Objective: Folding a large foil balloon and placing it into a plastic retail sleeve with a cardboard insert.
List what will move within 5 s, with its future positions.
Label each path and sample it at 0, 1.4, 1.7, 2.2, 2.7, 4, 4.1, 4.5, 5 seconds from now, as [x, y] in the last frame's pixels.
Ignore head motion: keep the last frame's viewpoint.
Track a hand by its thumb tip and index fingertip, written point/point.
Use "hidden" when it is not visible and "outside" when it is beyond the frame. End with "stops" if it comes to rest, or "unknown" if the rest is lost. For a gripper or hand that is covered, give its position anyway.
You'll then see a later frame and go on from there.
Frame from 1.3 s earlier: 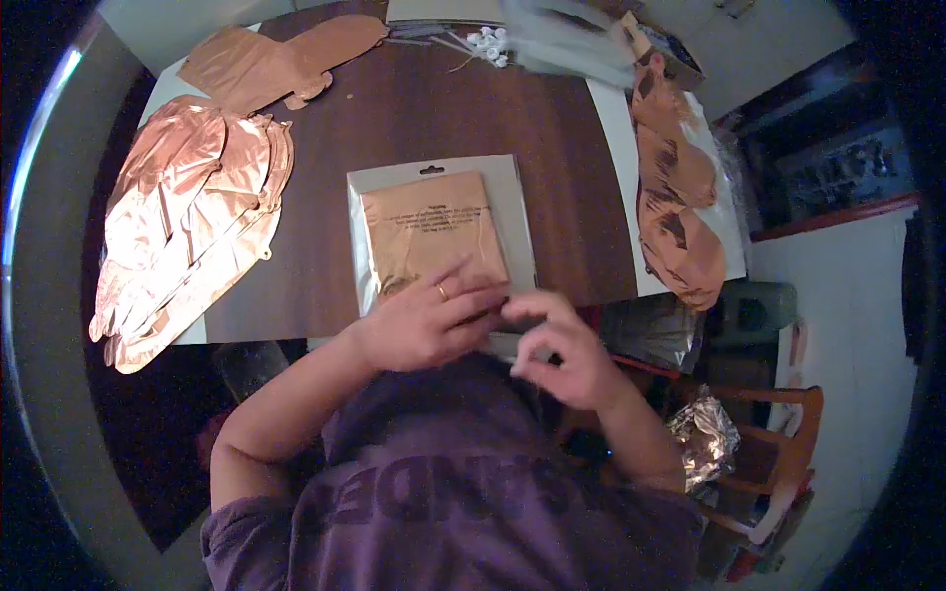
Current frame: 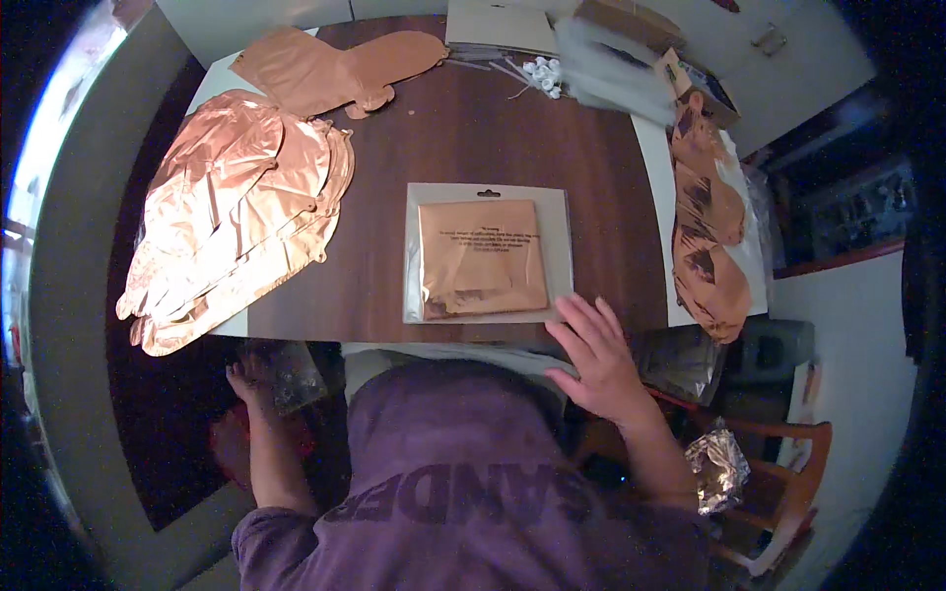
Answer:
packaged foil balloon in clear sleeve with cardboard insert: [486, 254] [490, 294] [586, 395] [727, 390] hidden hidden hidden hidden hidden
rose gold letter A foil balloon: [239, 214] [239, 214] [239, 214] [239, 214] [239, 214] [229, 196] [231, 197] [216, 196] [214, 193]
left hand: [275, 358]/[267, 350] [445, 363]/[473, 324] [503, 434]/[552, 418] [412, 403]/[428, 385] [249, 297]/[240, 278] [250, 272]/[247, 252] [240, 275]/[239, 261] [229, 244]/[221, 245] [256, 265]/[242, 222]
right hand: [551, 371]/[552, 325] [578, 339]/[586, 328] [655, 370]/[647, 343] [733, 423]/[737, 419] [749, 362]/[753, 359] [300, 203]/[299, 205] [300, 198]/[297, 200] [255, 221]/[257, 186] [233, 178]/[247, 177]

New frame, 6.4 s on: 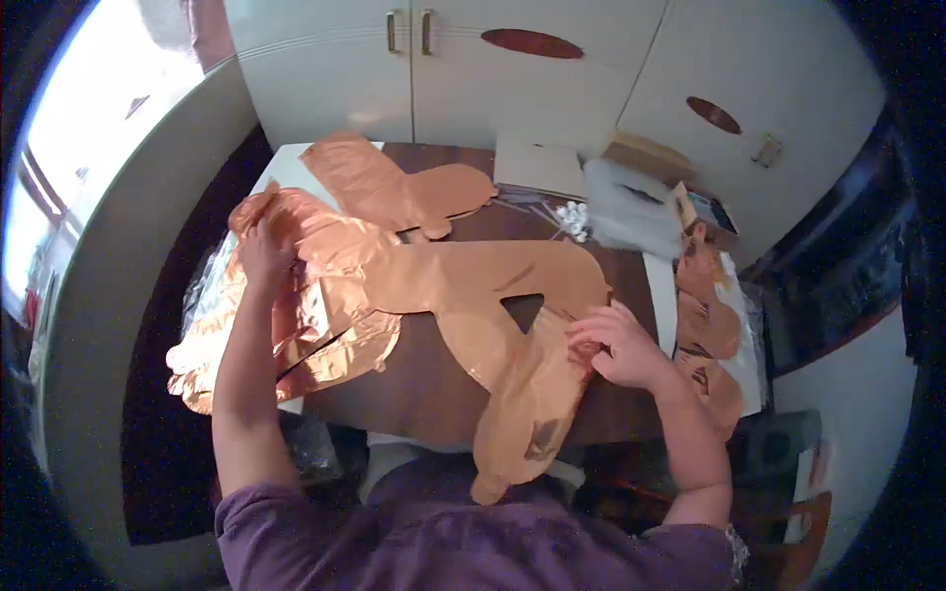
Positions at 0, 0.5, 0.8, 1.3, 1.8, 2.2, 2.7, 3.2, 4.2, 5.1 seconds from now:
rose gold letter A foil balloon: [488, 303] [519, 353] [533, 340] [470, 372] stops
rose gold letter B foil balloon: [707, 328] [707, 328] [707, 328] [703, 333] [868, 403] [726, 329] [534, 329] stops
left hand: [294, 234]/[277, 215] [429, 286]/[431, 261] [496, 348]/[514, 308] [555, 328]/[568, 302] [675, 372]/[685, 345] [558, 328]/[565, 295] [459, 357]/[463, 317] [402, 244]/[399, 228] [426, 197]/[427, 198] [415, 196]/[410, 196]
right hand: [594, 353]/[579, 347] [587, 410]/[576, 359] [645, 306]/[643, 304] [704, 290]/[706, 295] [869, 398]/[873, 379] [679, 244]/[680, 241] [506, 281]/[523, 269] [455, 242]/[453, 233] [449, 234]/[448, 227] [431, 226]/[441, 202]

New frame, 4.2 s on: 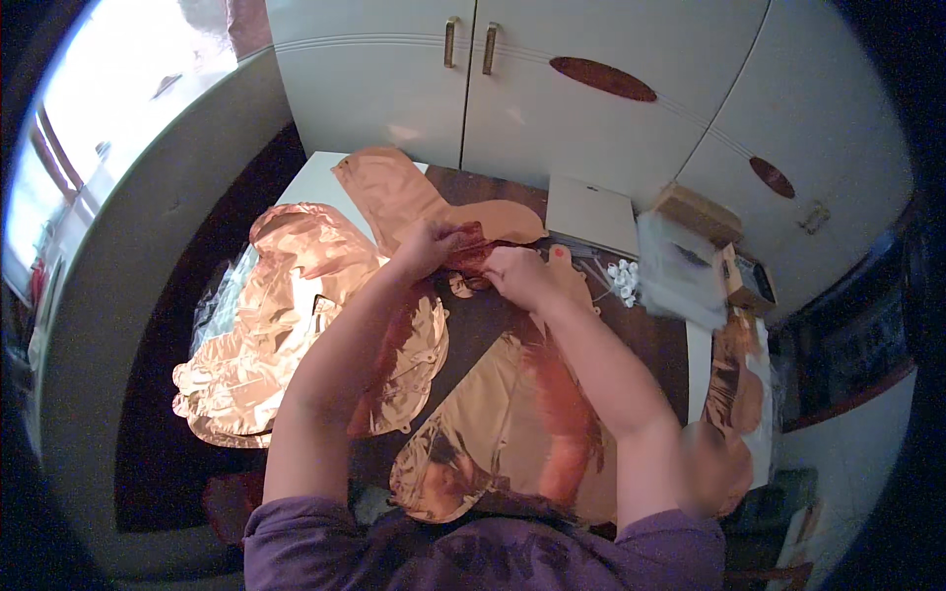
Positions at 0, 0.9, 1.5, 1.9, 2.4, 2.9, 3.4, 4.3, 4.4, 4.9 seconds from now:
rose gold letter Y foil balloon: [436, 219] [428, 212] [403, 65] [563, 365] [576, 420] [572, 441] [568, 438] [576, 442] stops
left hand: [464, 235]/[464, 235] [451, 232]/[445, 230] [433, 71]/[440, 55] [524, 431]/[538, 416] [493, 467]/[509, 445] [505, 431]/[518, 407] [509, 449]/[529, 422] [515, 447]/[534, 421] [530, 448]/[549, 423] [550, 450]/[572, 431]
right hand: [484, 278]/[484, 270] [466, 268]/[479, 242] [521, 217]/[574, 178] [613, 423]/[611, 408] [589, 489]/[593, 476] [562, 522]/[572, 506] [595, 507]/[591, 496] stops

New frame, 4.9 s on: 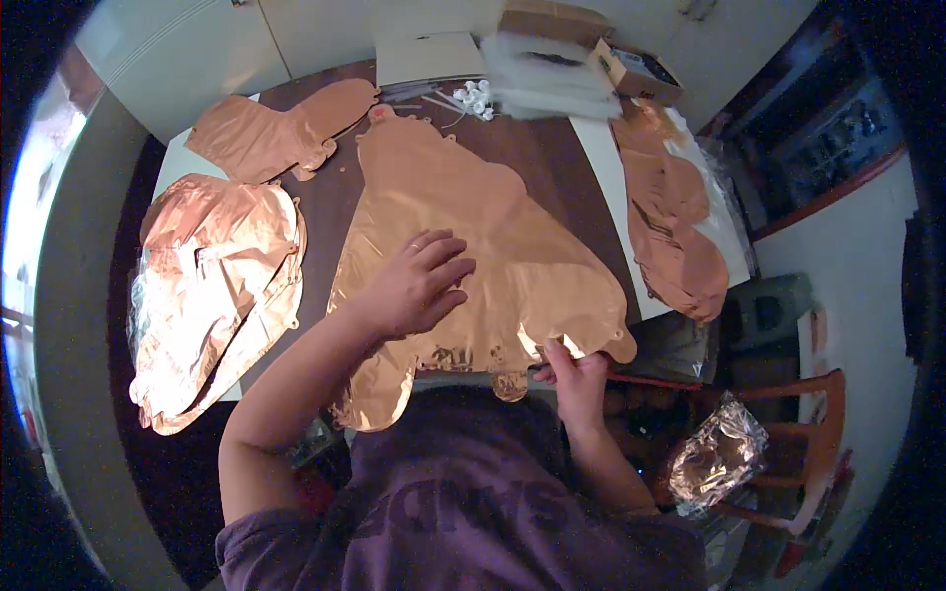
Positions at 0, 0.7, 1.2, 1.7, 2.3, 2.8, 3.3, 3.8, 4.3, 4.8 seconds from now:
rose gold letter Y foil balloon: [480, 276] [480, 277] [478, 277] [465, 284] [465, 282] [465, 284] [464, 286] [462, 280] [453, 274] [459, 270]
left hand: [457, 295]/[470, 265] [474, 299]/[491, 272] [474, 301]/[494, 265] [466, 314]/[488, 259] [447, 321]/[485, 258] [469, 281]/[490, 252] [477, 301]/[496, 268] [476, 300]/[495, 265] [459, 293]/[445, 242] [481, 286]/[459, 234]
right hand: [549, 341]/[543, 342] [552, 338]/[548, 337] [555, 333]/[556, 330] [515, 359]/[512, 340] [507, 321]/[503, 271] [502, 327]/[503, 272] [521, 368]/[515, 316] [528, 366]/[528, 332] [500, 194]/[523, 182] [489, 194]/[499, 182]

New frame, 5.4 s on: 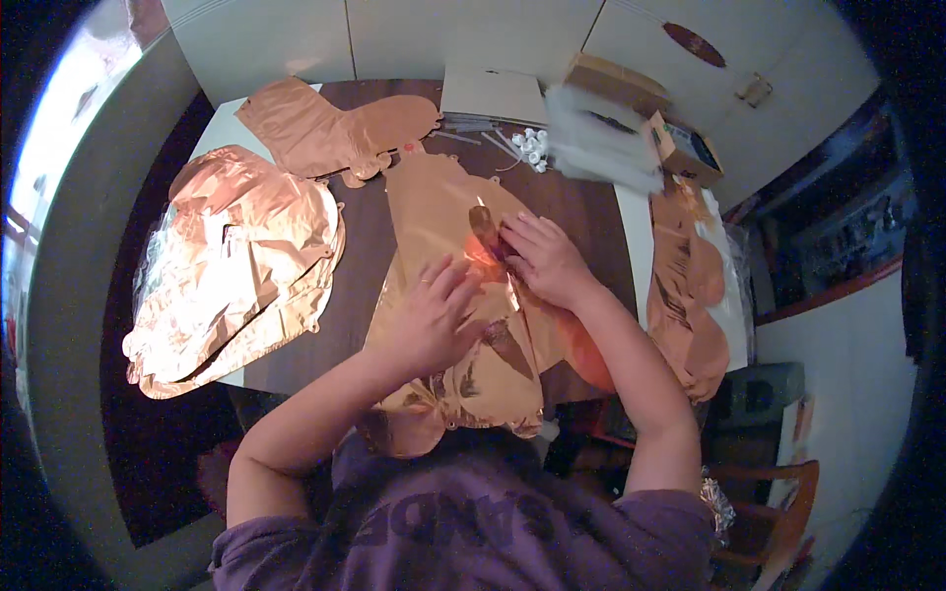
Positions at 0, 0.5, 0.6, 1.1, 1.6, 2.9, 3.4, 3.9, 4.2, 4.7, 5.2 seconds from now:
left hand: [480, 326]/[472, 278] [429, 325]/[424, 275] [428, 324]/[424, 274] [391, 318]/[397, 271] [407, 299]/[413, 253] [421, 307]/[423, 250] [400, 317]/[400, 257] [477, 321]/[487, 250] [475, 329]/[484, 262] [472, 319]/[485, 260] [435, 278]/[439, 236]
right hand: [514, 258]/[502, 225] [498, 277]/[488, 237] [500, 278]/[490, 236] [514, 271]/[514, 232] [511, 273]/[510, 233] [507, 275]/[508, 221] [509, 273]/[509, 219] [518, 267]/[522, 219] [589, 328]/[614, 311] [487, 352]/[494, 346] [507, 294]/[519, 250]

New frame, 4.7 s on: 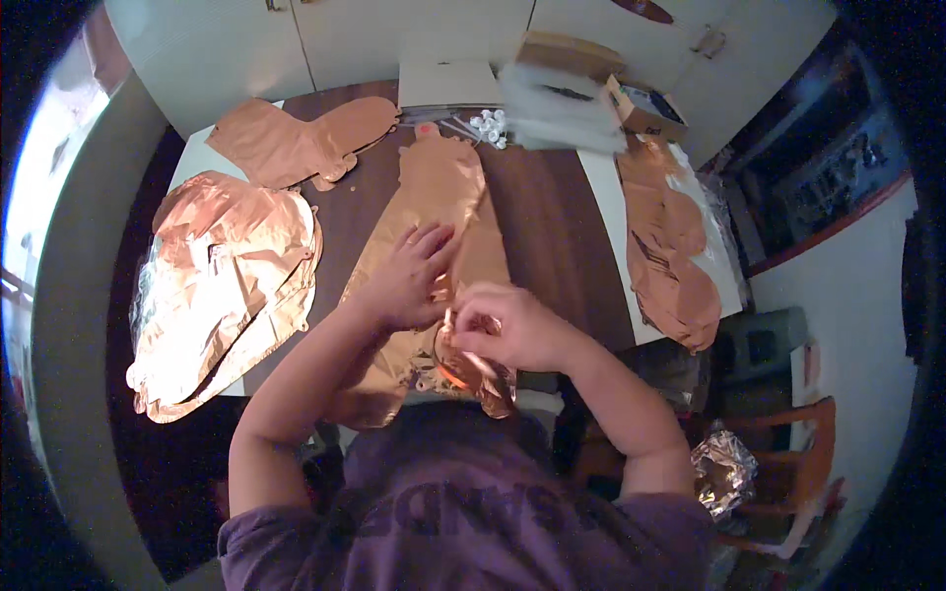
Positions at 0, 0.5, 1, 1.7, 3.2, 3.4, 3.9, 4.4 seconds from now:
rose gold letter A foil balloon: [443, 303] [434, 302] [440, 300] [442, 299] [417, 312] [447, 295] [455, 289] [465, 288]
left hand: [456, 298]/[459, 240] [413, 264]/[412, 224] [418, 267]/[416, 224] [443, 250]/[445, 208] [375, 408]/[368, 395] [466, 411]/[468, 382] [486, 324]/[463, 263] [466, 316]/[436, 260]
right hand: [472, 326]/[478, 319] [486, 270]/[492, 226] [475, 279]/[481, 227] [471, 293]/[482, 237] [488, 310]/[485, 250] [488, 308]/[480, 247] [484, 278]/[479, 240] [488, 268]/[484, 236]

